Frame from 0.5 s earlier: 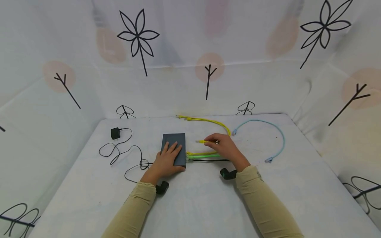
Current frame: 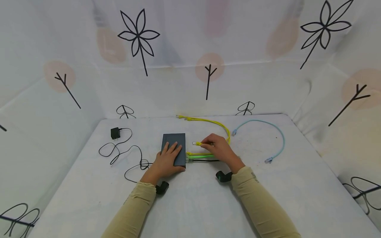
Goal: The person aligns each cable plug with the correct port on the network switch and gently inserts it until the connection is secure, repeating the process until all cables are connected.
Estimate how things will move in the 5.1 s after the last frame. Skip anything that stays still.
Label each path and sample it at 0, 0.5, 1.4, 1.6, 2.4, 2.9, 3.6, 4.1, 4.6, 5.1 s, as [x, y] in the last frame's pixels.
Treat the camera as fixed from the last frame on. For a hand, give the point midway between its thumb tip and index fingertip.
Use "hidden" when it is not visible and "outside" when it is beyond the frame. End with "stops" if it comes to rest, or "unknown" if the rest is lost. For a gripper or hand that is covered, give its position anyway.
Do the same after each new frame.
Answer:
right hand: [206, 145] [204, 148] [201, 150] [200, 151] [198, 151] stops

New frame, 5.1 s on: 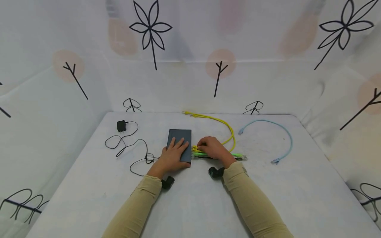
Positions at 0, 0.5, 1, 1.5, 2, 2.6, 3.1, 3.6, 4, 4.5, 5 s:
right hand: [202, 148] [202, 148] [202, 148] [204, 147] [209, 146] [221, 145] [231, 145] [243, 144] [253, 143] [267, 143] [283, 146]

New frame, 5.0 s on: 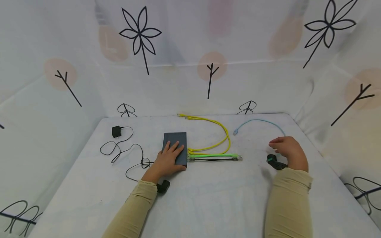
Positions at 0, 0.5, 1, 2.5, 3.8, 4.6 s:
right hand: [276, 144] [281, 153] [278, 157] [261, 144] [249, 137] [239, 133]

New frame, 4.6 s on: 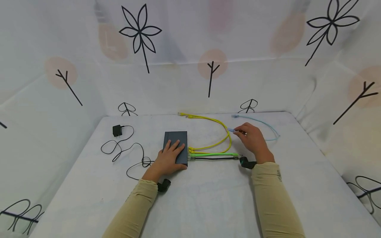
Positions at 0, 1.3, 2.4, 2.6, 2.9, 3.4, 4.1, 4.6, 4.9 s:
light blue ethernet cable: [273, 129] [257, 128] [244, 126] [242, 126] [239, 126] stops
right hand: [240, 132] [223, 139] [209, 142] [207, 142] [204, 143] [201, 144] stops

